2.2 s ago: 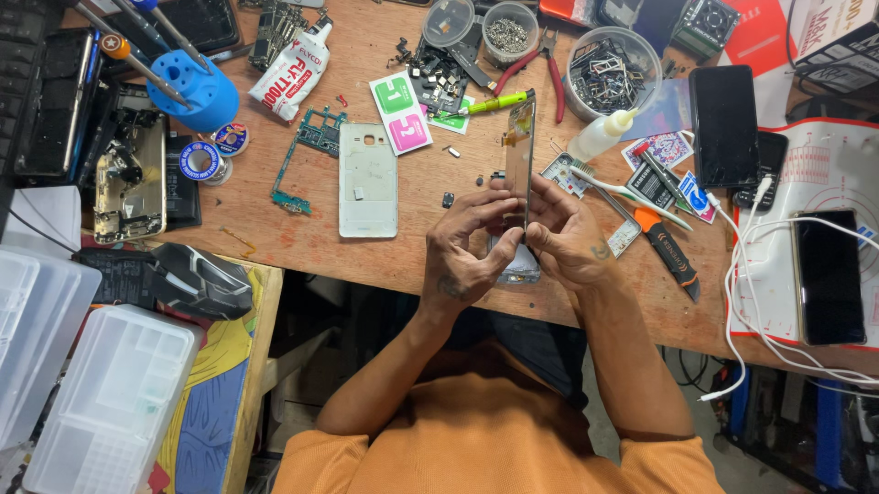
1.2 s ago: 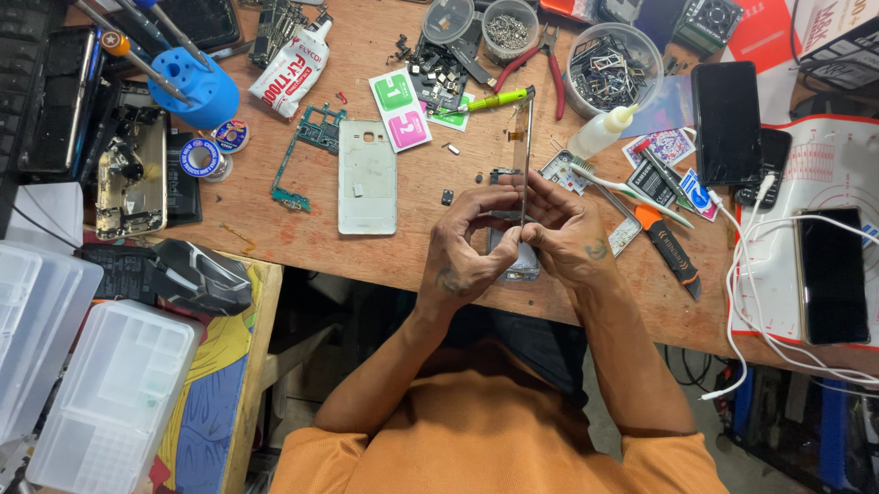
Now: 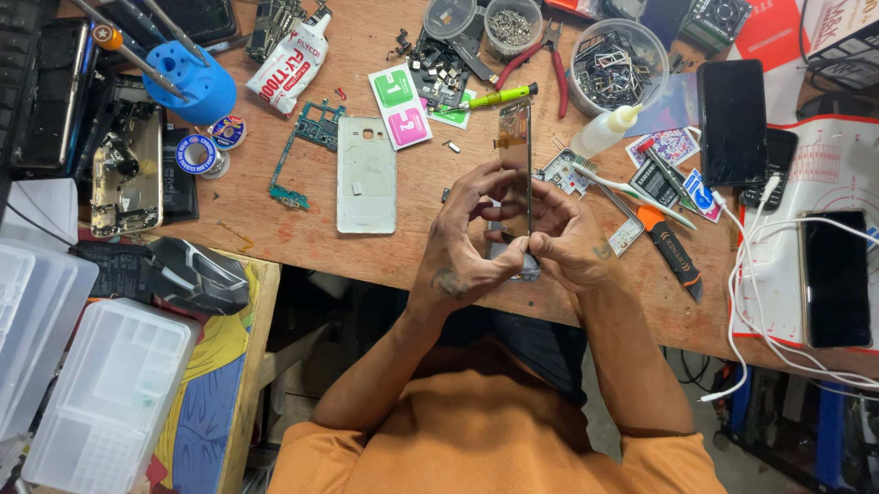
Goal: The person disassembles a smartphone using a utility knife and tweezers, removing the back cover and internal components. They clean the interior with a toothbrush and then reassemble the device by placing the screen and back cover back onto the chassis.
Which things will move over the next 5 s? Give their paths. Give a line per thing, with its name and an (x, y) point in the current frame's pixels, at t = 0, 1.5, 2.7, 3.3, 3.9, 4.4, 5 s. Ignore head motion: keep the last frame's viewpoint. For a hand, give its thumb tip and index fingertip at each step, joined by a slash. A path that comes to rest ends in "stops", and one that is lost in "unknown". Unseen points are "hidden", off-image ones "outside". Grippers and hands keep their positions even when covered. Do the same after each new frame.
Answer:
phone screen panel with orange flex cable: (516, 176) (488, 225) (489, 251) stops
left hand: (518, 249)/(510, 172) (489, 198)/(488, 187) (495, 223)/(496, 205) stops
right hand: (533, 240)/(507, 178) (531, 213)/(538, 162) (533, 189)/(534, 177) (532, 210)/(527, 195) (524, 212)/(524, 186) stops

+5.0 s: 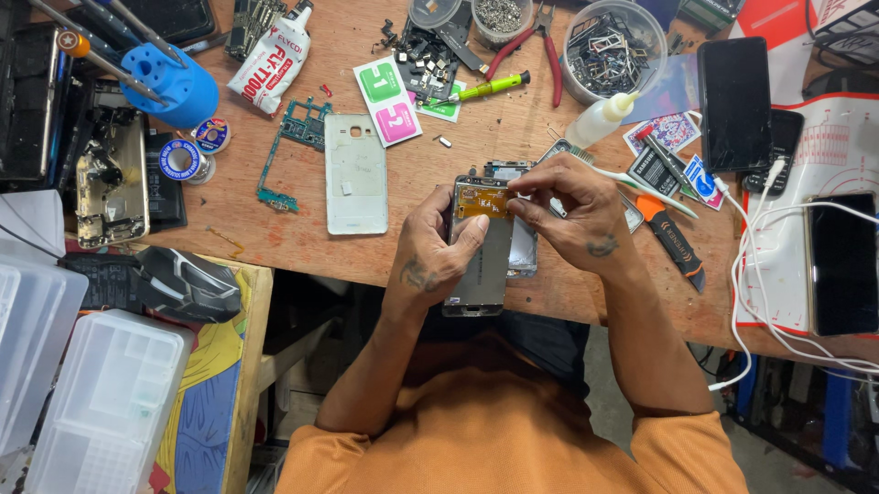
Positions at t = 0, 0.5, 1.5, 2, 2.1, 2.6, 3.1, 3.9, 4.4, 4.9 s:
right hand: (512, 208)/(512, 186) (514, 205)/(513, 187) (516, 203)/(513, 180) (523, 210)/(509, 189) (521, 210)/(508, 192) (514, 214)/(505, 198) (530, 207)/(508, 178) (526, 192)/(521, 188) (518, 195)/(514, 184) (514, 198)/(511, 182)

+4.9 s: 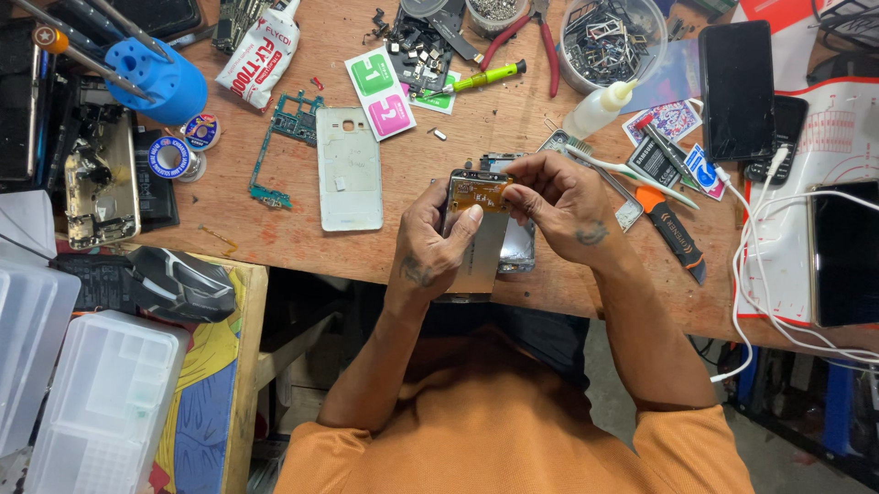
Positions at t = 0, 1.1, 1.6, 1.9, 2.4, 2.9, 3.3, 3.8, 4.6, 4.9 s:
phone screen panel with orange flex cable: (475, 236) (470, 232) (473, 227) (483, 211) (476, 185) (581, 168) (560, 211) (552, 214) (566, 206) (547, 211)
grey phone chassis frame: (516, 222) (516, 222) (516, 222) (516, 222) (516, 222) (516, 222) (496, 226) (498, 226) (490, 221) (475, 224)
left hand: (480, 208)/(482, 188) (470, 205)/(473, 185) (474, 200)/(476, 185) (467, 194)/(464, 172) (438, 157)/(449, 165) (443, 201)/(456, 186) (474, 232)/(462, 198) (479, 224)/(465, 190) (462, 207)/(469, 208) (440, 201)/(458, 202)
right hand: (509, 192)/(505, 175) (498, 203)/(505, 168) (503, 193)/(507, 159) (513, 180)/(521, 144) (491, 205)/(493, 183) (593, 182)/(595, 172) (572, 224)/(570, 207) (563, 226)/(561, 208) (581, 223)/(577, 195) (568, 225)/(555, 206)

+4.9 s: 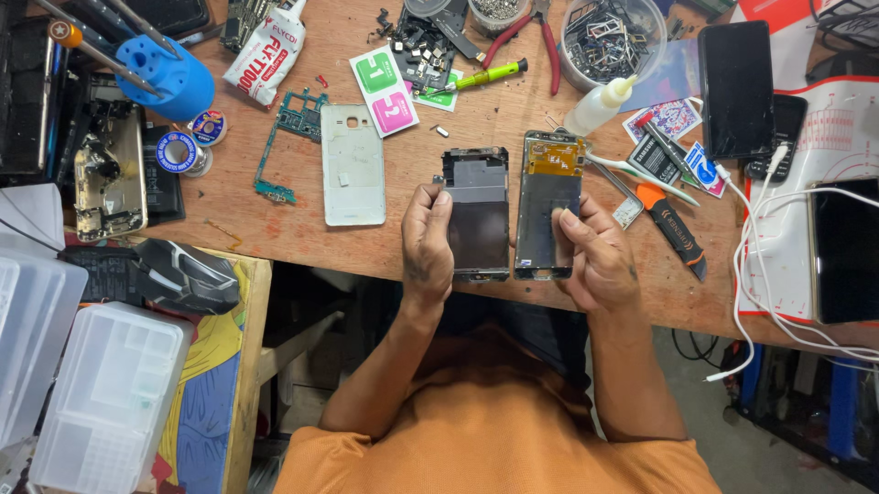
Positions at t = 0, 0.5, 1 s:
phone screen panel with orange flex cable: (548, 204) (529, 204) (540, 194)
grey phone chassis frame: (477, 214) (466, 216) (454, 213)
left hand: (443, 194)/(460, 196) (426, 194)/(467, 182) (415, 196)/(460, 178)
right hand: (569, 218)/(557, 199) (549, 209)/(536, 183) (588, 195)/(522, 184)

